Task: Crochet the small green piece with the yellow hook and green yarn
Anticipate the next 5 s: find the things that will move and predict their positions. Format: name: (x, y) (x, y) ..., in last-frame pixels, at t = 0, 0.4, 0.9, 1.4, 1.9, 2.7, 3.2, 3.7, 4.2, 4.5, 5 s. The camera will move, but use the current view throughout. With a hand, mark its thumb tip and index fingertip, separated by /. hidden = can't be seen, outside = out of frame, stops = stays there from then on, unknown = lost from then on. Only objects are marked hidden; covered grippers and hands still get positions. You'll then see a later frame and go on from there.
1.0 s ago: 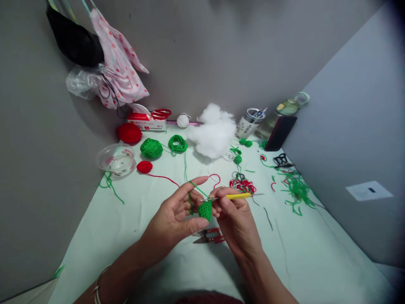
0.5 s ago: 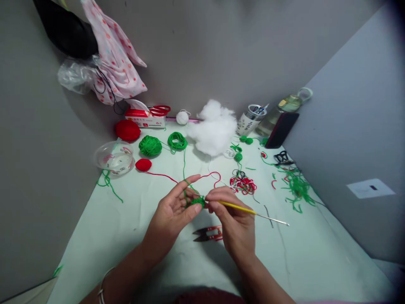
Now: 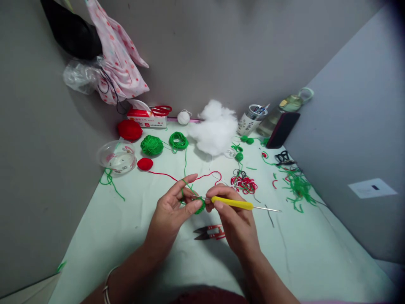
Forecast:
yellow-handled crochet hook: (234, 203) (241, 225) (240, 195) (235, 195) (237, 195) (244, 196) (226, 251) (247, 233) (251, 236) (247, 234) (251, 235)
small green crocheted piece: (199, 206) (202, 209) (206, 211) (204, 214) (200, 211) (195, 206) (194, 206) (195, 206) (198, 211) (195, 211) (189, 215)
left hand: (203, 197)/(196, 176) (204, 195)/(207, 182) (208, 204)/(204, 179) (208, 205)/(200, 176) (206, 206)/(197, 174) (201, 204)/(195, 175) (198, 205)/(196, 179) (194, 207)/(200, 185) (195, 199)/(190, 175) (195, 204)/(194, 176) (188, 205)/(191, 181)
right hand: (215, 199)/(208, 196) (216, 207)/(205, 199) (221, 195)/(213, 193) (219, 196)/(211, 194) (220, 196)/(213, 196) (226, 197)/(216, 200) (209, 217)/(194, 213) (214, 215)/(204, 211) (216, 218)/(205, 215) (213, 218)/(204, 215) (215, 222)/(205, 220)

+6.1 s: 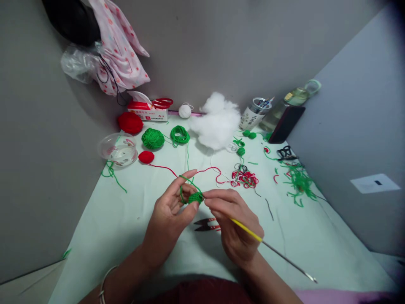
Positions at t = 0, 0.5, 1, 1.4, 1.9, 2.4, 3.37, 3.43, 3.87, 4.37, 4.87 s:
yellow-handled crochet hook: (246, 229) (259, 209) (243, 200) (244, 186) (244, 190) (252, 194) (238, 252) (240, 251) (232, 254) (222, 254) (248, 216)
small green crocheted piece: (196, 198) (193, 197) (202, 203) (199, 206) (204, 209) (197, 202) (192, 199) (193, 199) (191, 197) (193, 199) (192, 201)
left hand: (200, 198)/(195, 172) (197, 193)/(200, 175) (204, 196)/(201, 171) (204, 200)/(209, 176) (204, 203)/(208, 177) (202, 201)/(201, 173) (203, 198)/(199, 175) (202, 197)/(198, 175) (201, 197)/(197, 176) (202, 197)/(201, 176) (198, 195)/(202, 177)
right hand: (213, 207)/(201, 203) (227, 201)/(217, 197) (219, 197)/(213, 195) (233, 187)/(224, 192) (227, 190)/(220, 192) (231, 194)/(221, 196) (208, 216)/(196, 212) (209, 215)/(196, 211) (206, 211)/(195, 212) (201, 212)/(193, 205) (220, 205)/(211, 199)

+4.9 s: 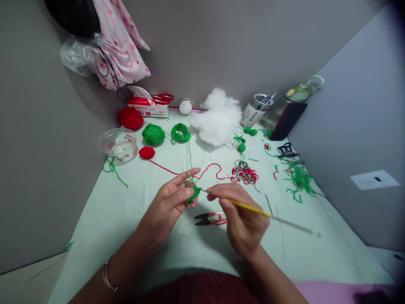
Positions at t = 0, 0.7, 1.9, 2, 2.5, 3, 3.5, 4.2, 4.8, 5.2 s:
yellow-handled crochet hook: (248, 208) (242, 188) (241, 192) (240, 195) (240, 193) (244, 180) (248, 214) (247, 208) (238, 232) (226, 238)
small green crocheted piece: (193, 194) (201, 198) (201, 198) (198, 194) (203, 198) (199, 200) (193, 193) stops
left hand: (199, 188)/(202, 171) (202, 190)/(202, 165) (204, 189)/(207, 171) (207, 192)/(205, 171) (205, 189)/(209, 173) (206, 201)/(208, 174) (201, 193)/(204, 173) (197, 190)/(194, 167) (196, 191)/(196, 171) (199, 190)/(195, 165)
right hand: (220, 198)/(211, 191) (221, 186)/(214, 186) (220, 187)/(211, 188) (213, 191)/(204, 188) (220, 188)/(212, 187) (229, 181)/(220, 188) (217, 203)/(204, 203) (217, 198)/(208, 197) (210, 205)/(198, 204) (205, 206)/(193, 198)

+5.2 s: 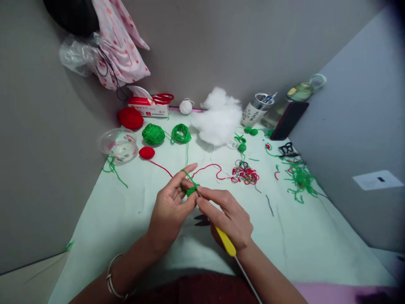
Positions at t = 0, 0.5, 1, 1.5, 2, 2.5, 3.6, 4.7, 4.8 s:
yellow-handled crochet hook: (225, 240) (237, 227) (250, 199) (225, 225) (241, 186) (243, 178) (236, 202) (248, 191) (251, 187)
small green crocheted piece: (192, 191) (198, 196) (188, 195) (198, 199) (205, 199) (199, 198) (188, 185) (200, 200) (198, 198)
left hand: (199, 191)/(195, 165) (203, 188)/(205, 171) (192, 195)/(198, 173) (206, 190)/(207, 172) (201, 193)/(208, 173) (204, 202)/(205, 173) (190, 187)/(192, 162) (202, 194)/(206, 180) (201, 192)/(203, 184)
right hand: (205, 206)/(192, 198) (213, 203)/(200, 197) (226, 196)/(217, 196) (206, 197)/(196, 193) (219, 184)/(210, 185) (227, 182)/(218, 190) (208, 195)/(202, 193) (224, 188)/(216, 187) (229, 183)/(221, 183)

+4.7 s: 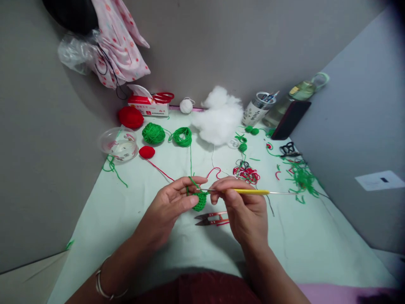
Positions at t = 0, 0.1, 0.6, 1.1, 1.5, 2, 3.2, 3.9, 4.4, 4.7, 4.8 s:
yellow-handled crochet hook: (249, 192) (252, 188) (251, 191) (253, 196) (243, 193) (246, 185) (245, 232) (247, 181) (248, 218) (247, 218) (250, 211)
small green crocheted piece: (200, 201) (198, 198) (196, 195) (196, 196) (203, 201) (202, 199) (197, 195) (201, 200) (198, 196) (195, 193) (195, 193)
left hand: (202, 195)/(206, 181) (201, 192)/(204, 185) (199, 186)/(201, 184) (199, 188)/(201, 186) (206, 195)/(208, 178) (207, 197)/(202, 168) (200, 197)/(202, 174) (202, 195)/(202, 172) (203, 195)/(201, 174) (199, 193)/(195, 168) (198, 194)/(195, 168)
right hand: (225, 189)/(217, 188) (229, 184)/(221, 183) (229, 186)/(219, 188) (226, 187)/(217, 189) (220, 189)/(211, 191) (226, 186)/(218, 188) (212, 206)/(201, 206) (228, 183)/(220, 189) (215, 204)/(202, 204) (216, 205)/(203, 204) (219, 202)/(207, 203)

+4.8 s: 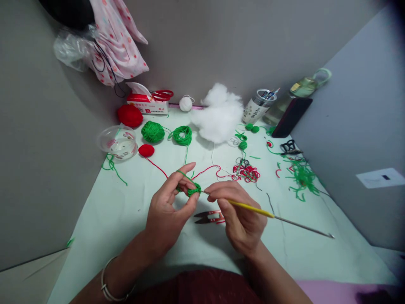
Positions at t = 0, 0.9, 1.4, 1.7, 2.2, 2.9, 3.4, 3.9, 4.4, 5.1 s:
yellow-handled crochet hook: (249, 208) (240, 196) (241, 191) (242, 180) (251, 193) (241, 232) (250, 206) (250, 201) (230, 242) (228, 237)
small green crocheted piece: (194, 191) (199, 199) (203, 201) (201, 202) (196, 197) (195, 191) (198, 195) (195, 194) (193, 190) (193, 191)
left hand: (197, 191)/(194, 165) (207, 196)/(205, 176) (205, 192)/(207, 172) (204, 200)/(203, 170) (202, 199)/(204, 171) (195, 193)/(205, 171) (203, 195)/(206, 174) (198, 195)/(205, 175) (192, 190)/(206, 175) (193, 194)/(202, 175)
right hand: (218, 199)/(206, 200) (213, 191)/(204, 192) (218, 187)/(209, 188) (224, 182)/(216, 187) (222, 194)/(212, 200) (212, 202)/(200, 207) (218, 198)/(207, 200) (220, 195)/(209, 200) (205, 204)/(193, 204) (200, 207)/(189, 202)

